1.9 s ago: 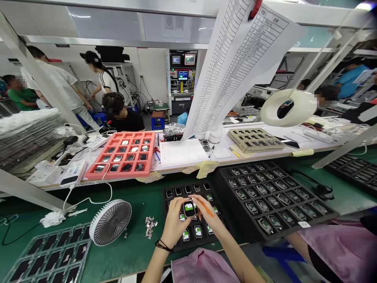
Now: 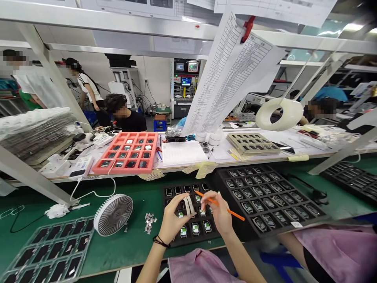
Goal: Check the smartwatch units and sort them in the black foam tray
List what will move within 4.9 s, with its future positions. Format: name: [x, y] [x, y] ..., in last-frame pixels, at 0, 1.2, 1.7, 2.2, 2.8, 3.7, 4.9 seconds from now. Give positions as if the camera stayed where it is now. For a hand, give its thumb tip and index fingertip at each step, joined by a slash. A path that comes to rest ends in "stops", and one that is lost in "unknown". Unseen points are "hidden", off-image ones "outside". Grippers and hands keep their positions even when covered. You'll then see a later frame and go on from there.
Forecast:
orange stick tool: [221, 207] [216, 209] [217, 204] [210, 196] [207, 189] [208, 193] [212, 186]
smartwatch unit: [187, 206] [186, 207] [187, 204] [189, 198] [181, 191] [170, 202] [170, 202]
smartwatch unit: [191, 204] [190, 205] [192, 201] [195, 195] [198, 187] [182, 196] [182, 196]
smartwatch unit: hidden hidden hidden hidden hidden [189, 196] [197, 182]
smartwatch unit: hidden [200, 199] [200, 199] [200, 199] [200, 199] [200, 199] [205, 188]
left hand: [194, 212]/[190, 196] [189, 209]/[190, 196] [191, 207]/[192, 194] [199, 200]/[197, 185] [184, 185]/[182, 184] [199, 193]/[199, 194] [197, 179]/[197, 179]
right hand: [217, 193]/[203, 201] [207, 196]/[197, 211] [206, 191]/[200, 202] [197, 191]/[207, 196] [199, 183]/[204, 189] [208, 190]/[206, 191] [207, 181]/[205, 183]

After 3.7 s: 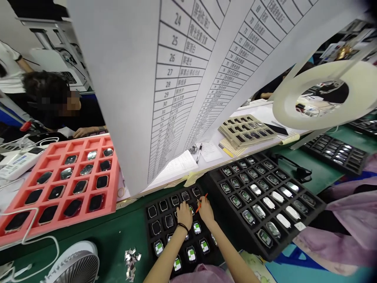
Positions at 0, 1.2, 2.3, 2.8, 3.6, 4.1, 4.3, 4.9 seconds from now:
orange stick tool: [200, 204] [206, 205] [220, 264] outside outside outside outside outside
smartwatch unit: [178, 215] [187, 203] [182, 265] outside outside outside outside outside
smartwatch unit: [192, 210] [196, 204] [197, 246] [196, 261] [199, 276] [204, 277] [200, 273] [199, 272]
left hand: [189, 209]/[189, 207] [186, 203]/[185, 196] [182, 273]/[181, 244] outside/[178, 259] outside outside/[169, 278] outside/[170, 273] outside/[175, 277]
right hand: [199, 201]/[198, 202] [198, 200]/[196, 199] [202, 264]/[198, 244] outside/[199, 262] outside/[201, 278] outside/[206, 282] outside/[203, 276] outside/[201, 274]

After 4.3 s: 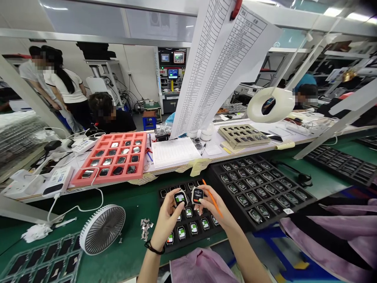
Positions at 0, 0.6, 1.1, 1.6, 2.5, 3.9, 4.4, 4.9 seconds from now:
smartwatch unit: [180, 199] [182, 201] [182, 198] [182, 200] [185, 202] [185, 204] [185, 206] [191, 201]
left hand: [182, 201]/[181, 190] [180, 196]/[183, 193] [185, 201]/[183, 190] [184, 200]/[184, 192] [186, 200]/[186, 193] [189, 207]/[186, 196] [187, 199]/[187, 200] [192, 205]/[190, 192]

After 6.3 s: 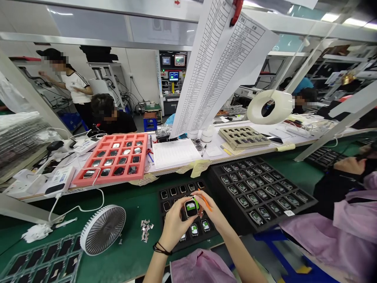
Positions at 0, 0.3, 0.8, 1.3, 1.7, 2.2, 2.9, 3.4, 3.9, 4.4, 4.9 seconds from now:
orange stick tool: [204, 200] [199, 208] [205, 213] [205, 214] [200, 208] [220, 216] [227, 214] [224, 213] [219, 199] [210, 200] [212, 192]
smartwatch unit: [191, 208] [187, 211] [187, 213] [188, 214] [184, 212] [182, 208] [187, 210] [186, 209] [184, 202] [184, 200] [189, 190]
smartwatch unit: [196, 204] [192, 207] [194, 210] [195, 209] [191, 208] [187, 205] [192, 208] [192, 207] [189, 200] [192, 198] [198, 191]
left hand: [193, 214]/[191, 200] [187, 216]/[192, 201] [193, 222]/[191, 205] [191, 223]/[192, 206] [189, 218]/[187, 202] [189, 213]/[185, 198] [195, 215]/[192, 200] [193, 213]/[191, 198] [191, 205]/[189, 193] [195, 203]/[190, 189] [192, 194]/[188, 182]
right hand: [196, 196]/[192, 197] [188, 205]/[186, 201] [194, 212]/[184, 206] [192, 214]/[187, 204] [193, 202]/[184, 197] [212, 203]/[198, 216] [218, 199]/[205, 216] [214, 200]/[202, 217] [206, 192]/[202, 202] [195, 196]/[207, 200] [199, 185]/[208, 193]

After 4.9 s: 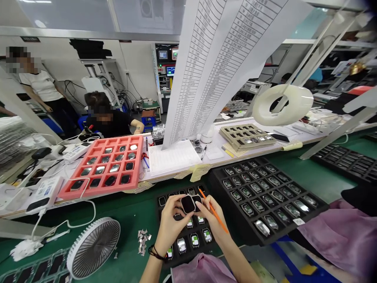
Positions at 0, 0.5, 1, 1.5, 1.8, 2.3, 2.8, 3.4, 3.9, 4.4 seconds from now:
orange stick tool: [213, 210] [211, 199] [207, 200] [191, 219] [177, 229] [177, 227] [191, 218] [201, 222] [201, 226] [200, 228]
smartwatch unit: [197, 203] [206, 198] [196, 203] [196, 203] [196, 203] [196, 203] [196, 203] hidden hidden hidden
smartwatch unit: hidden [167, 230] [167, 230] [167, 230] [167, 228] [168, 228] [168, 218] [172, 221] [171, 223] [170, 226]
smartwatch unit: hidden hidden [177, 226] [177, 226] [177, 226] [175, 226] [178, 216] [186, 218] [185, 220] [184, 222]
left hand: [191, 212]/[186, 197] [194, 207]/[196, 198] [189, 205]/[192, 201] [162, 229]/[164, 223] [167, 234]/[164, 223] [169, 240]/[169, 224] [171, 224]/[167, 211] [170, 222]/[173, 209] [169, 224]/[172, 211] [167, 228]/[170, 214]
right hand: [198, 202]/[209, 209] [203, 190]/[210, 197] [206, 200]/[203, 196] [189, 217]/[188, 218] [177, 224]/[175, 224] [176, 223]/[173, 226] [180, 215]/[178, 214] [187, 218]/[185, 215] [186, 225]/[183, 216] [185, 224]/[182, 217]

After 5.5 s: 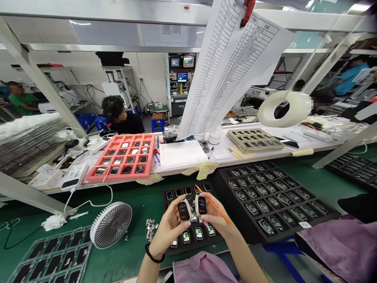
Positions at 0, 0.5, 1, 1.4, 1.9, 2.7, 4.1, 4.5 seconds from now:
smartwatch unit: [201, 205] [194, 199] [193, 201] [193, 205] [194, 204] [195, 201] [200, 210] [196, 205]
left hand: [189, 222]/[185, 196] [183, 211]/[180, 194] [181, 210]/[180, 196] [178, 208]/[180, 198] [177, 205]/[182, 198] [181, 206]/[182, 196] [184, 210]/[186, 205] [185, 214]/[182, 200]
right hand: [202, 217]/[200, 196] [195, 206]/[194, 193] [194, 206]/[193, 195] [194, 205]/[193, 198] [195, 200]/[193, 197] [196, 200]/[195, 195] [198, 205]/[197, 203] [193, 213]/[194, 200]

